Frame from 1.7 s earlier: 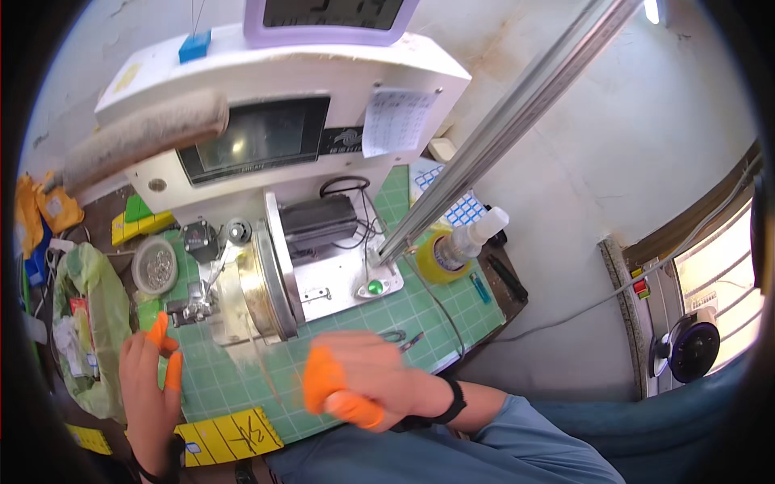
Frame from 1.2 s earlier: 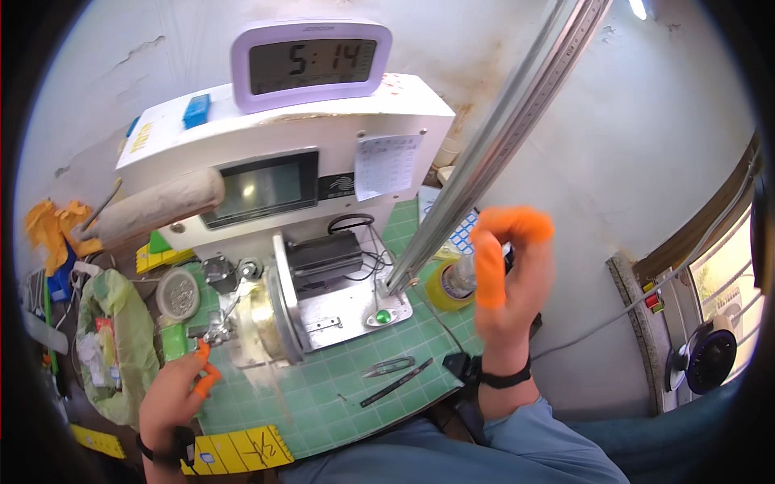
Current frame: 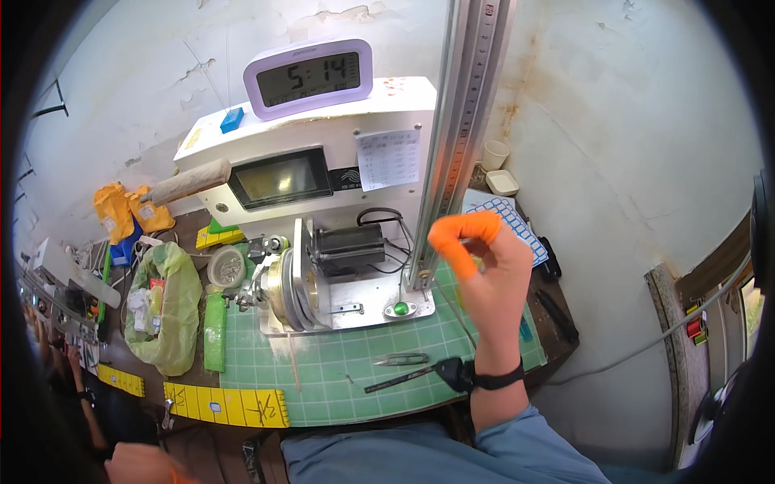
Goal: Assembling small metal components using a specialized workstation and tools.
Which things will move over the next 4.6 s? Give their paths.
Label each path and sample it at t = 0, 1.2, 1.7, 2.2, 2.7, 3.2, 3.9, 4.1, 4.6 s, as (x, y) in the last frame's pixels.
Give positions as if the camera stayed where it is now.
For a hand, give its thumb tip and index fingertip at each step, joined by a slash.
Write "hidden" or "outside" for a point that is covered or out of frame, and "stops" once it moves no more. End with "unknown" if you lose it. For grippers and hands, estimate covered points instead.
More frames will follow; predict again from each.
left hand: outside (279, 408)/(286, 392) (259, 406)/(261, 393) (245, 402)/(249, 389) (259, 404)/(261, 389) (268, 398)/(268, 384) (187, 404)/(189, 328) (259, 410)/(211, 325) (222, 373)/(209, 358)
right hand: (432, 240)/(442, 230) (595, 150)/(598, 115) (513, 2)/(574, 9) (560, 29)/(550, 37) outside (549, 43)/(530, 37) (280, 321)/(274, 267) (218, 325)/(232, 300) (231, 338)/(232, 304)

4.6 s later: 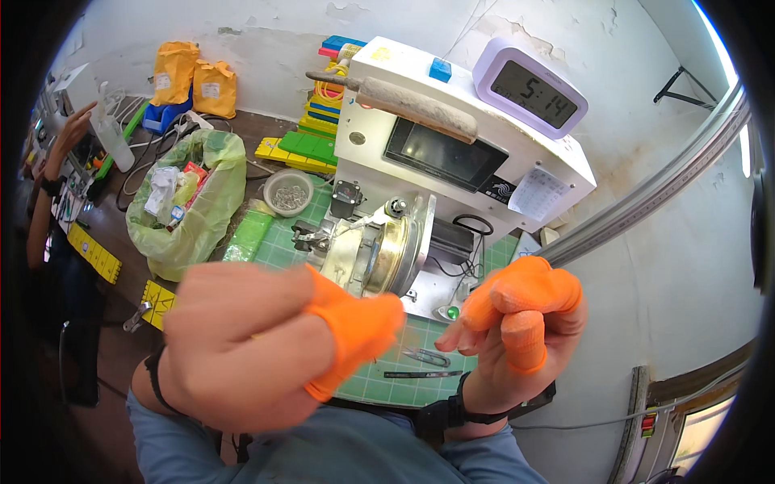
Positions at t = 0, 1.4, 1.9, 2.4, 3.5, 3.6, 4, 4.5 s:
left hand: (365, 342)/(369, 323) (238, 346)/(243, 314) (366, 258)/(378, 238) (278, 245)/(293, 226) (263, 235)/(270, 216) (263, 229)/(272, 204) (254, 224)/(267, 201) (256, 225)/(268, 202)
right hand: (494, 321)/(501, 284) (443, 335)/(450, 328) (408, 267)/(412, 251) (444, 275)/(452, 268) (503, 303)/(505, 292) (522, 304)/(524, 293) (506, 310)/(508, 301) (569, 326)/(567, 308)

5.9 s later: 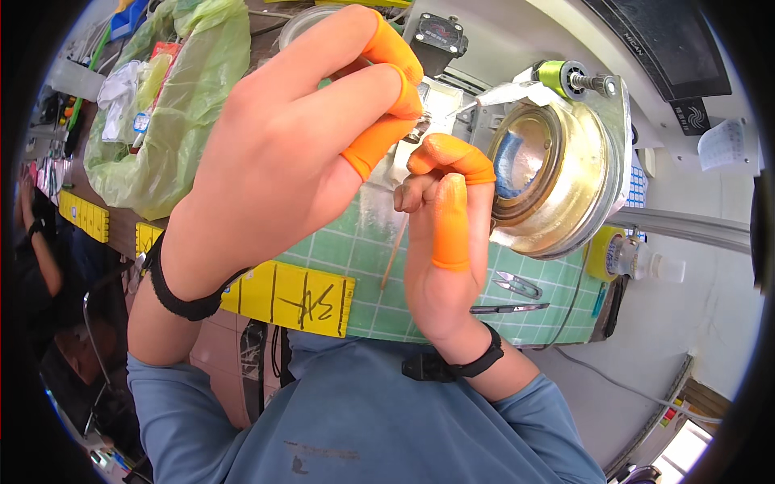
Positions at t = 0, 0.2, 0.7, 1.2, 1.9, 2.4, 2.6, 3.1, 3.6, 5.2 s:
thin wooden stick: (395, 248) (395, 248) (395, 248) (395, 248) (395, 248) (395, 248) (395, 248) (395, 248) (395, 248) (454, 238)
left hand: (396, 121)/(409, 101) (400, 116)/(412, 97) (394, 163)/(407, 139) (664, 7)/outside (429, 103)/(433, 91) (360, 308)/(359, 296) (335, 372)/(318, 344) (452, 106)/(462, 83) (411, 315)/(421, 297) (377, 271)/(375, 265)
right hand: (449, 186)/(431, 136) (451, 180)/(432, 137) (448, 148)/(435, 120) (416, 133)/(412, 121) (447, 98)/(442, 76) (426, 156)/(424, 130) (439, 134)/(437, 117) (434, 96)/(436, 83) (412, 276)/(400, 247) (454, 311)/(464, 274)

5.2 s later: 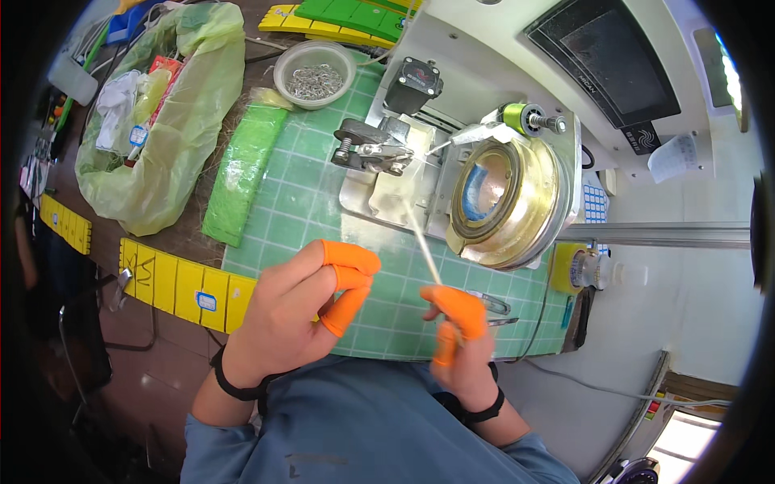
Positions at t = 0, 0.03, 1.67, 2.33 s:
thin wooden stick: (427, 257) (416, 248) (389, 253) (389, 253)
left hand: (359, 288)/(358, 282) (359, 287)/(359, 282) (339, 103)/(336, 97) (354, 108)/(353, 98)
right hand: (430, 324)/(438, 290) (417, 320)/(425, 282) (369, 400)/(367, 361) (345, 401)/(333, 348)

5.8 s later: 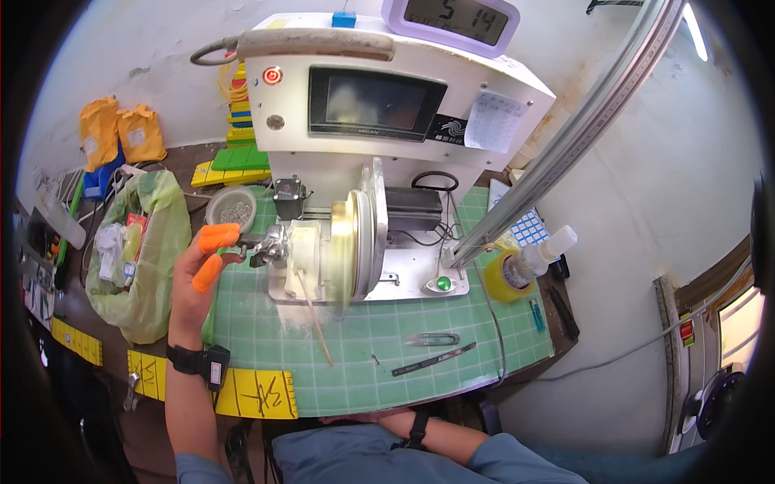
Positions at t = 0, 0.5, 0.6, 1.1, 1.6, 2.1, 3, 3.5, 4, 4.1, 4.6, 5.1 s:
metal thread snips: (432, 340) (432, 340) (432, 340) (432, 340) (432, 340) (432, 340) (432, 340) (432, 340) (441, 336) (446, 353) (302, 328) (303, 271)
left hand: (218, 259)/(230, 235) (223, 256)/(238, 230) (224, 256)/(238, 232) (226, 251)/(239, 229) (227, 252)/(241, 233) (191, 236)/(205, 213) (187, 240)/(201, 215) (219, 251)/(232, 230) (257, 246)/(255, 234) (266, 247)/(262, 238) (276, 237)/(276, 242) (274, 234)/(274, 239)

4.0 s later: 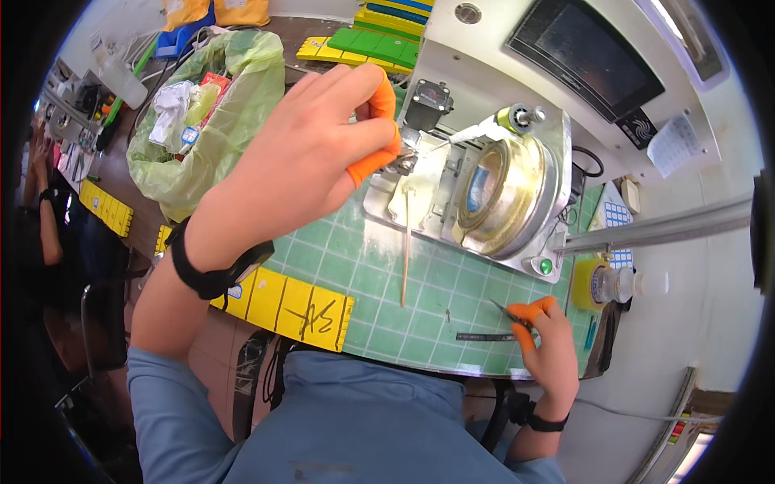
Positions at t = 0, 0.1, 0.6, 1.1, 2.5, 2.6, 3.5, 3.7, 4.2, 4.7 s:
metal thread snips: (515, 317) (518, 341) (406, 272) (436, 206) (490, 343) (509, 325) (499, 319) stops
left hand: (380, 152)/(385, 137) (396, 158)/(397, 146) (415, 151)/(410, 156) (412, 146)/(407, 150) (253, 208)/(273, 185) (254, 205)/(275, 183) (367, 180)/(401, 129) (372, 177)/(409, 123) (358, 165)/(404, 119) (331, 87)/(367, 71)
right hand: (520, 332)/(519, 310) (508, 348)/(507, 327) (413, 262)/(368, 288) (464, 208)/(425, 220) (481, 355)/(480, 342) (489, 327)/(493, 322) (417, 213)/(409, 175) (439, 172)/(425, 160) (423, 172)/(425, 164) (418, 173)/(422, 165)

